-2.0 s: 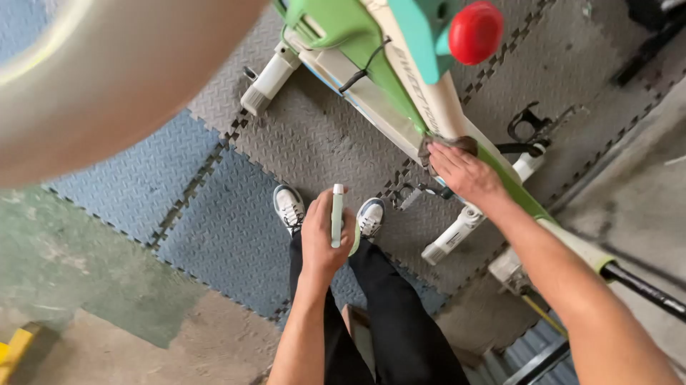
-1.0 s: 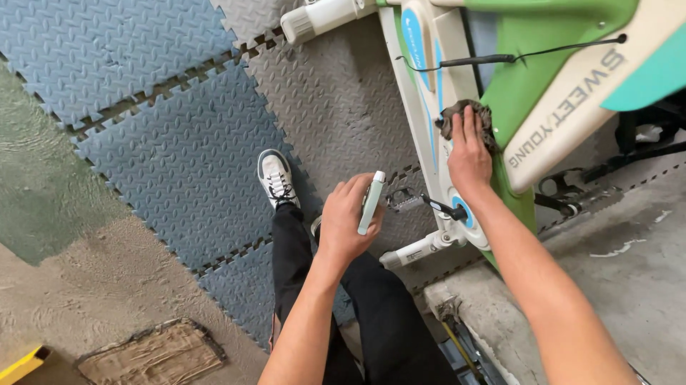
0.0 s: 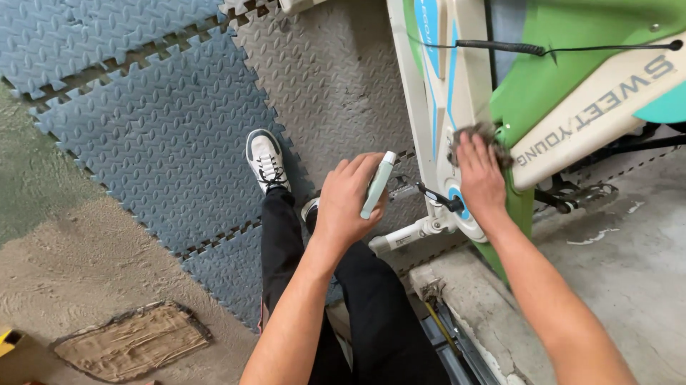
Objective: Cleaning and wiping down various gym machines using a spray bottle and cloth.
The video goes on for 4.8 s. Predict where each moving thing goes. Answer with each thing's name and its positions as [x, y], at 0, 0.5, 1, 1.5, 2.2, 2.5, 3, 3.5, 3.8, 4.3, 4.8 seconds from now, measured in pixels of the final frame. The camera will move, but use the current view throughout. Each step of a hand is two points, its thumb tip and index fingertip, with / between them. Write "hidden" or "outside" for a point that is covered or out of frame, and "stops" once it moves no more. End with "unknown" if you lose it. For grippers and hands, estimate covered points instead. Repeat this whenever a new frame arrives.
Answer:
pale green spray bottle: [374, 191] [355, 194] [353, 178] [358, 176] [368, 154] [367, 148] [354, 130] [340, 116] [346, 113] [353, 114] [356, 113]
dark brown cleaning cloth: [479, 141] [464, 36] [458, 155] [448, 135] [437, 61] [433, 18] [391, 138] outside outside outside outside
left hand: [381, 194]/[384, 155] [361, 199]/[363, 163] [359, 181]/[358, 143] [365, 181]/[363, 144] [374, 157]/[371, 128] [372, 153]/[370, 126] [358, 132]/[355, 108] [344, 117]/[341, 94] [351, 116]/[348, 91] [357, 118]/[354, 92] [361, 118]/[357, 88]
right hand: [474, 169]/[461, 145] [446, 70]/[442, 59] [453, 181]/[455, 181] [445, 160]/[446, 144] [430, 89]/[429, 76] [418, 40]/[421, 29] [407, 137]/[399, 135] outside outside [411, 16]/[415, 3] outside

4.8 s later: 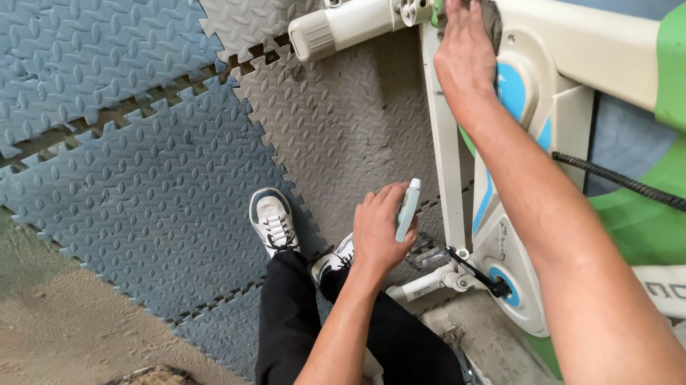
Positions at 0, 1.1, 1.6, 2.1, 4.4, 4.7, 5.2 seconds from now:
pale green spray bottle: [405, 215] [405, 207] [405, 202] [406, 202] [403, 196] [391, 196] [354, 183]
dark brown cleaning cloth: [476, 19] [483, 10] [491, 3] [487, 5] [398, 8] [419, 16] [333, 31]
left hand: [411, 221]/[407, 184] [408, 211]/[407, 175] [408, 209]/[405, 172] [411, 207]/[408, 171] [407, 196]/[406, 165] [396, 195]/[391, 162] [360, 179]/[350, 148]
right hand: [455, 48]/[454, 9] [483, 29]/[479, 6] [483, 26]/[482, 8] [489, 27]/[487, 16] outside [417, 45]/[409, 9] [360, 59]/[327, 40]

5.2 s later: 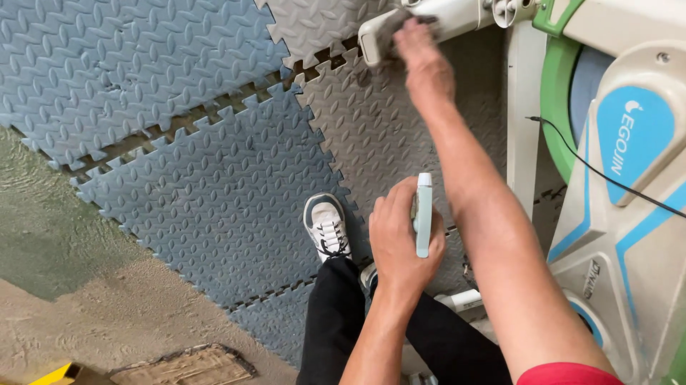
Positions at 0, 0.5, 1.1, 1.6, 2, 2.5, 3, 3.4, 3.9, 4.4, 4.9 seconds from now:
pale green spray bottle: [422, 220] [408, 218] [407, 215] [430, 239] outside outside outside hidden hidden outside outside
dark brown cleaning cloth: [399, 31] [379, 27] [401, 51] [433, 137] [559, 242] outside outside outside outside outside outside
left hand: [430, 215]/[421, 181] [415, 209]/[406, 179] [413, 208]/[406, 176] [437, 232]/[436, 202] outside/[537, 361] outside outside unknown
right hand: [426, 62]/[390, 41] [397, 42]/[370, 25] [412, 87]/[403, 52] [460, 153]/[442, 134] [579, 262]/[575, 234] outside outside outside outside outside outside

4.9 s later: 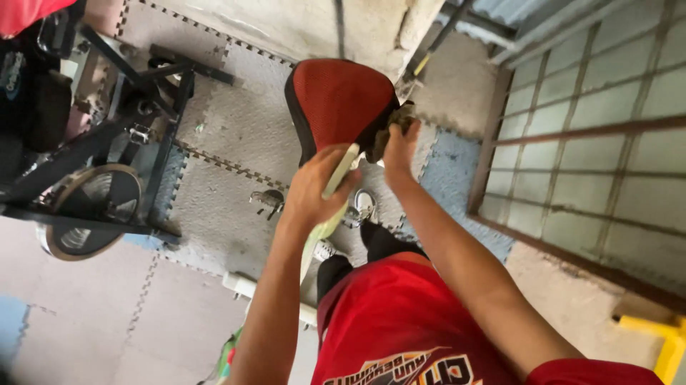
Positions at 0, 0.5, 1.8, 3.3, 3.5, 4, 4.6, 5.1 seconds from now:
pale green spray bottle: [333, 195] [329, 183] [303, 198] [297, 190] [298, 190] [298, 188] [299, 190] [293, 192]
dark brown cleaning cloth: [392, 129] [374, 150] [349, 198] [328, 211] [327, 213] [325, 213] [340, 216] [365, 177]
left hand: [357, 173]/[351, 150] [352, 167]/[351, 146] [311, 188]/[311, 167] [306, 184]/[300, 168] [305, 187]/[301, 164] [305, 185]/[301, 163] [307, 187]/[301, 165] [301, 184]/[299, 162]
right hand: [391, 127]/[409, 118] [372, 140]/[377, 134] [344, 174]/[341, 170] [329, 190]/[333, 193] [329, 187]/[332, 186] [327, 191]/[330, 194] [333, 195]/[331, 192] [367, 160]/[362, 154]

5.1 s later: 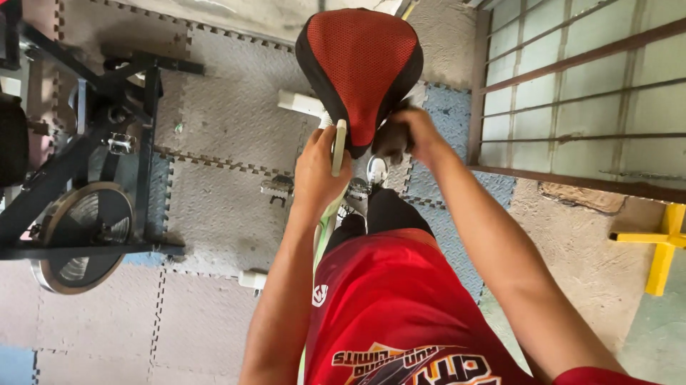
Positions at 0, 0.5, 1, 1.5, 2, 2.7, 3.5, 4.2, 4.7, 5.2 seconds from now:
pale green spray bottle: [337, 164] [391, 133] [420, 98] [429, 96] [413, 100] [403, 94] [391, 114] [377, 113] [364, 131] [339, 198]
dark brown cleaning cloth: [393, 138] [419, 104] [433, 89] [436, 90] [434, 39] [411, 27] [296, 40] [292, 57] [309, 2] [343, 88]
left hand: [343, 153]/[337, 130] [410, 88]/[401, 72] [428, 74]/[425, 40] [436, 86]/[434, 48] [415, 58]/[402, 24] [400, 48]/[383, 17] [366, 78]/[326, 70] [344, 74]/[316, 64] [336, 95]/[322, 79] [345, 166]/[334, 146]
right hand: [394, 119]/[385, 115] [422, 77]/[419, 80] [426, 69]/[420, 74] [427, 69]/[420, 70] [419, 27]/[408, 25] [390, 23]/[390, 30] [305, 53]/[297, 45] [307, 48]/[304, 48] [300, 9]/outside [357, 131]/[333, 114]

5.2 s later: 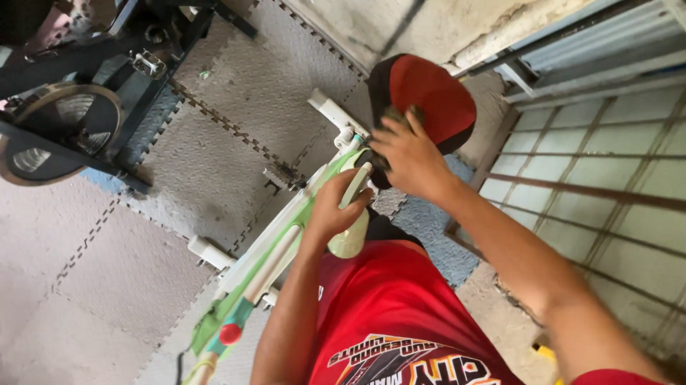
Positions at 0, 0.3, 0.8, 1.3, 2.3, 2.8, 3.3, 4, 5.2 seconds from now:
pale green spray bottle: [349, 219] [347, 229] [340, 240] [343, 225] [368, 224] [386, 231] [359, 295] outside outside
dark brown cleaning cloth: [394, 126] [384, 144] [380, 129] [478, 133] [447, 148] [431, 175] [399, 202] [293, 364] outside
left hand: [369, 194]/[366, 172] [368, 207]/[372, 173] [366, 221]/[368, 190] [367, 206]/[372, 179] [395, 194]/[398, 170] [400, 210]/[383, 185] [379, 282]/[352, 261] outside outside
right hand: [389, 168]/[375, 143] [397, 134]/[374, 131] [371, 145]/[376, 126] [486, 128]/[481, 124] [449, 144]/[441, 136] [442, 173]/[439, 166] [405, 211]/[397, 192] [291, 369]/[286, 353] outside

